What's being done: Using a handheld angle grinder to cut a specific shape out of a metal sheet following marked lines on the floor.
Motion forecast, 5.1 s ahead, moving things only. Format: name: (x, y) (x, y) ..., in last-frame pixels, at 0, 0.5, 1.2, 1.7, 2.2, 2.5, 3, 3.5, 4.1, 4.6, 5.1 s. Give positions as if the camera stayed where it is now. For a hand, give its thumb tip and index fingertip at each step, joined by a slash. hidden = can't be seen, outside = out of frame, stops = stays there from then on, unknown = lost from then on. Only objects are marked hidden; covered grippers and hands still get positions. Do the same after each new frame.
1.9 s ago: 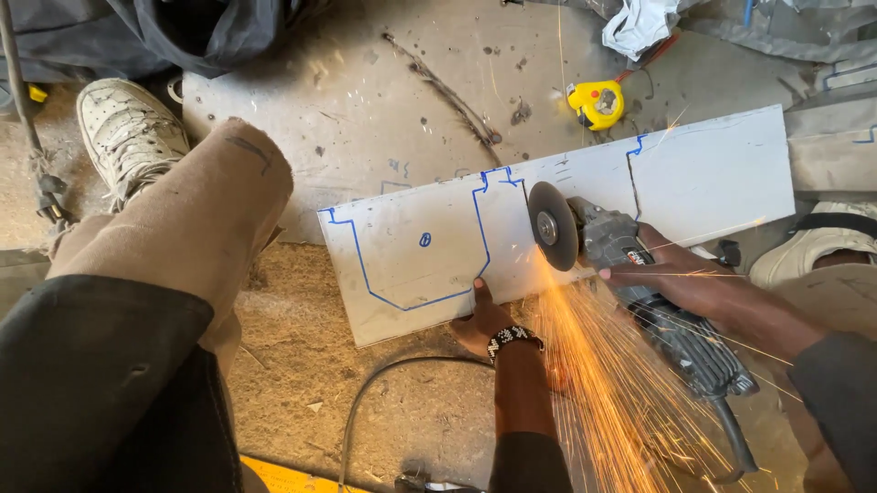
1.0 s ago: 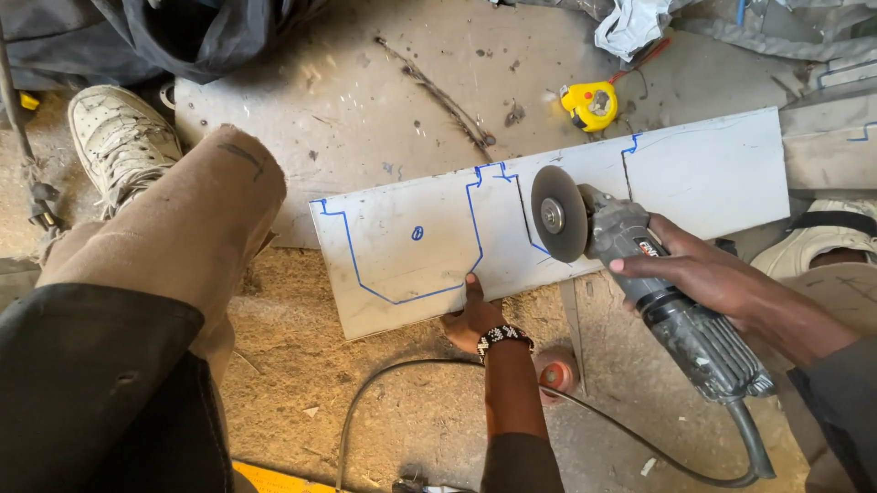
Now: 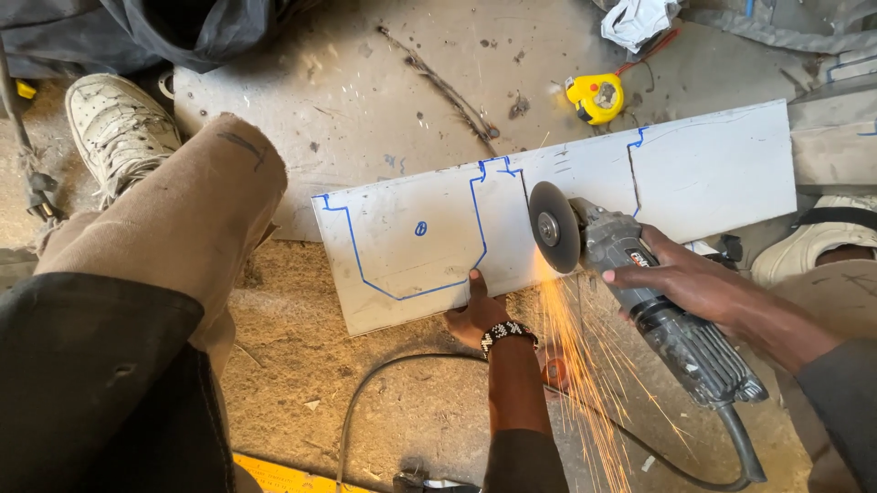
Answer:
gray corded angle grinder: (644, 292) (649, 288) (663, 268) (668, 268) (660, 269) (649, 264) (646, 266) (646, 266) (637, 266) (638, 271) (635, 279)
white metal sheet with blue markings: (556, 212) (557, 209) (598, 191) (600, 193) (593, 212) (589, 214) stops
left hand: (476, 271)/(459, 289) (471, 265)/(460, 287) (530, 277)/(522, 279) (440, 277)/(431, 285) (404, 276)/(386, 291) (426, 275)/(382, 291) (427, 273)/(383, 291) (427, 272)/(385, 294) (419, 269)/(384, 293) stops
right hand: (607, 271)/(648, 226) (615, 259)/(640, 221) (624, 242)/(665, 192) (627, 242)/(663, 205) (618, 250)/(642, 205) (611, 244)/(648, 192) (606, 246)/(647, 195) (605, 245)/(648, 196) (598, 249)/(641, 192) (601, 252)/(647, 203) (603, 255)/(638, 210)

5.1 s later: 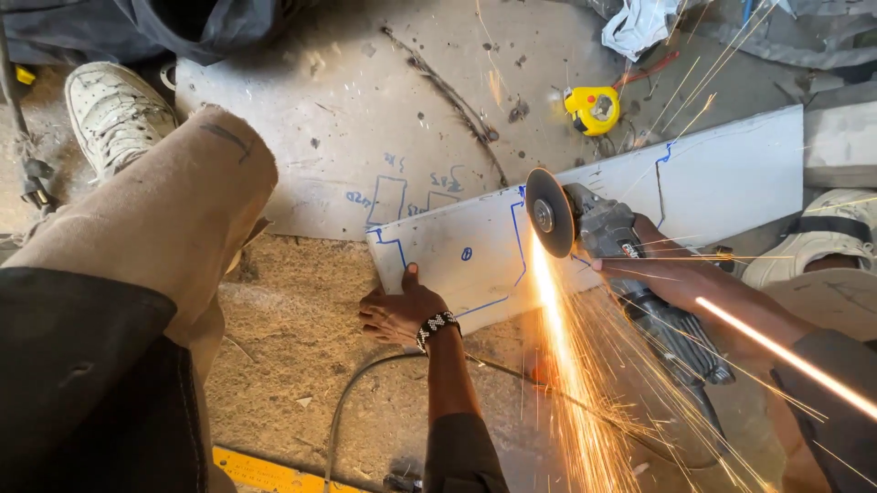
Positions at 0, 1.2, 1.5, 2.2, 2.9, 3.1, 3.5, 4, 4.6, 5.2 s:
gray corded angle grinder: (630, 283) (630, 276) (636, 275) (636, 272) (683, 259) (681, 266) (671, 268) (666, 269) (661, 273) (656, 276)
right hand: (600, 259)/(635, 216) (595, 251)/(644, 206) (600, 251)/(649, 206) (603, 247)/(648, 202) (650, 235)/(688, 190) (648, 242)/(690, 198) (637, 244)/(661, 205) (632, 246)/(677, 202) (626, 249)/(666, 206) (618, 256)/(666, 210)

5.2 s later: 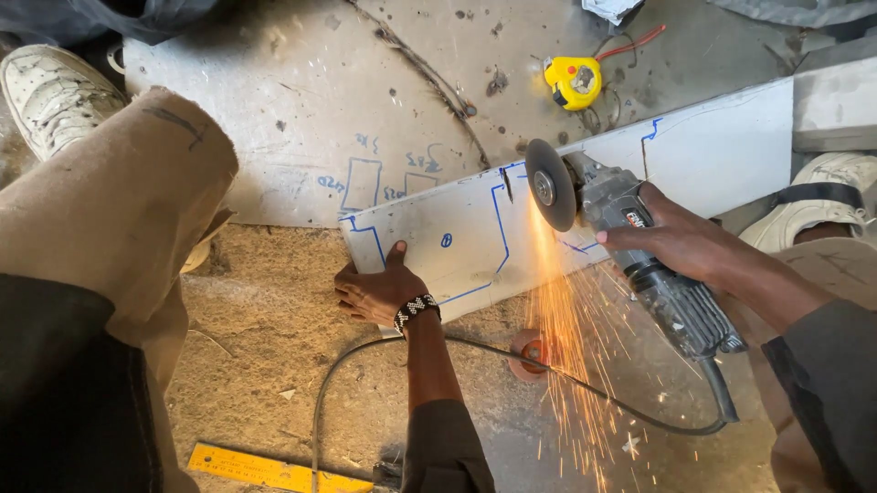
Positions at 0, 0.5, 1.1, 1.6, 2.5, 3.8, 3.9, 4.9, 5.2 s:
gray corded angle grinder: (639, 252) (632, 245) (630, 249) (629, 249) (641, 246) (631, 248) (631, 249) (635, 260) (628, 287)
right hand: (599, 233)/(649, 183) (594, 228)/(646, 178) (597, 236)/(649, 183) (594, 230)/(644, 180) (606, 226)/(646, 178) (600, 228)/(647, 183) (598, 228)/(639, 182) (600, 236)/(648, 190) (591, 265)/(632, 221)

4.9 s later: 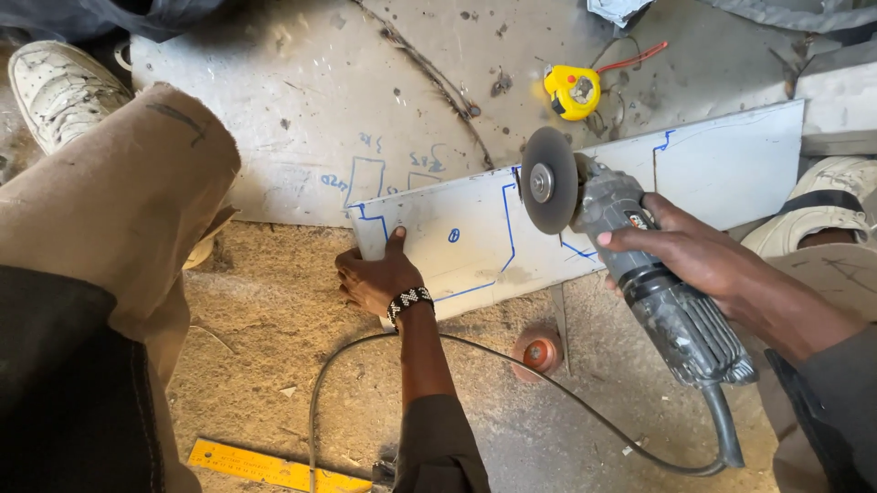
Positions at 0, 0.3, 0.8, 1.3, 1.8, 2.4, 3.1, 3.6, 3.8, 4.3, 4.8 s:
gray corded angle grinder: (639, 263) (631, 290) (636, 333) (633, 329) (632, 330) (632, 328) (622, 324) (641, 308) (640, 318) (633, 320) (628, 311)
left hand: (403, 233)/(358, 255) (398, 232)/(360, 254) (407, 227)/(361, 240) (406, 225)/(363, 239) (406, 225)/(362, 239) (407, 225)/(363, 239) (407, 226)/(368, 240) (405, 224)/(368, 242) (406, 223)/(375, 242) stops
right hand: (603, 238)/(652, 193) (594, 267)/(636, 224) (599, 311)/(632, 264) (596, 308)/(629, 265) (596, 310)/(630, 265) (597, 310)/(632, 264) (586, 308)/(614, 254) (605, 287)/(645, 240) (601, 296)/(637, 247) (594, 297)/(629, 253) (588, 291)/(633, 251)

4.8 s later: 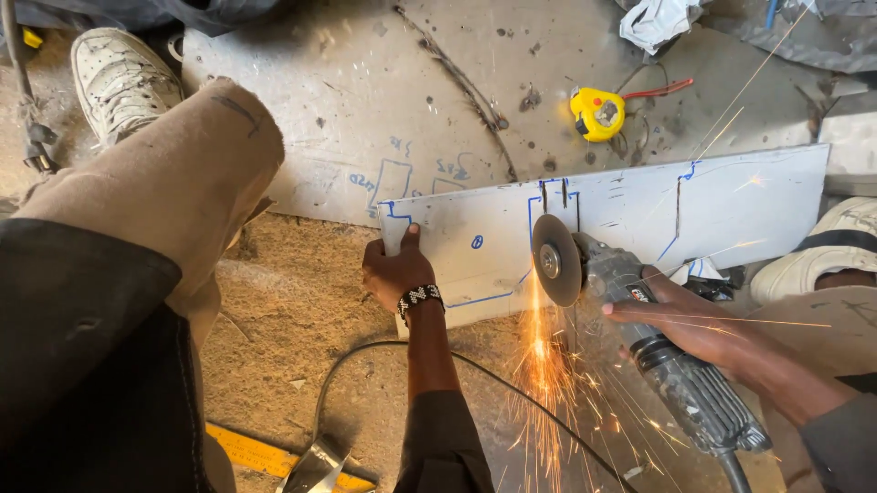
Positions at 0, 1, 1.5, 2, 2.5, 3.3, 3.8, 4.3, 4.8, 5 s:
gray corded angle grinder: (643, 329) (638, 307) (639, 322) (636, 330) (639, 335) (636, 332) (639, 323) (635, 308) stops
right hand: (604, 305)/(650, 271) (604, 285)/(646, 249) (605, 298)/(649, 263) (601, 297)/(650, 263) (600, 315)/(647, 277) (602, 308)/(649, 273) (603, 302)/(650, 267) (602, 290)/(651, 256) stops

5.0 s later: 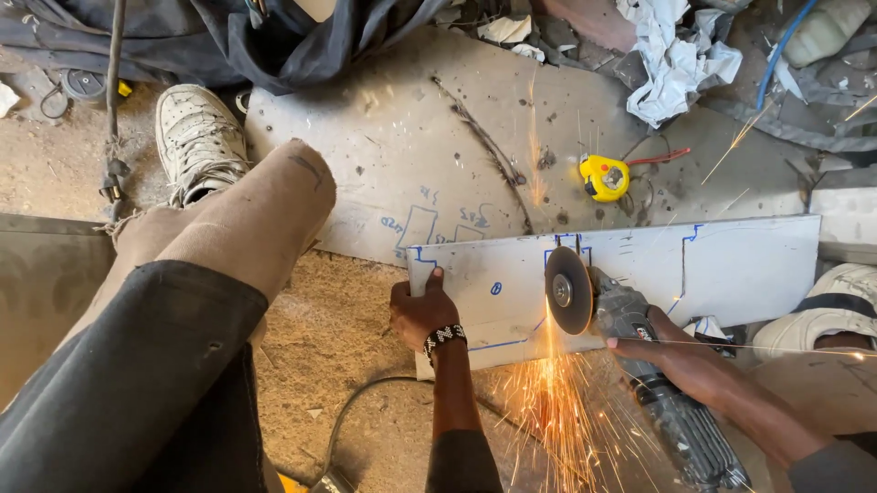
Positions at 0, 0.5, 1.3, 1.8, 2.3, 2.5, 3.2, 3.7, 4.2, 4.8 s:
gray corded angle grinder: (640, 362) (647, 354) (640, 351) (641, 352) (638, 354) (643, 363) (644, 378) (645, 383) (708, 341) (676, 363)
white metal sheet with blue markings: (612, 282) (614, 282) (614, 279) (615, 280) (615, 280) (617, 281) (615, 279) (614, 282) (598, 268) (602, 214)
left hand: (438, 270)/(418, 286) (440, 270)/(420, 284) (441, 269)/(420, 285) (441, 265)/(422, 282) (441, 266)/(420, 283) (441, 265)/(421, 283) (440, 265)/(421, 283) (439, 266)/(420, 281) (397, 239)/(404, 275) (393, 247)/(407, 264)
right hand: (610, 339)/(652, 306) (615, 329)/(660, 300) (612, 335)/(658, 302) (611, 330)/(655, 299) (608, 332)/(654, 302) (610, 337)/(655, 306) (612, 354)/(656, 323) (619, 336)/(658, 300) (685, 313)/(729, 276) (634, 344)/(666, 290)

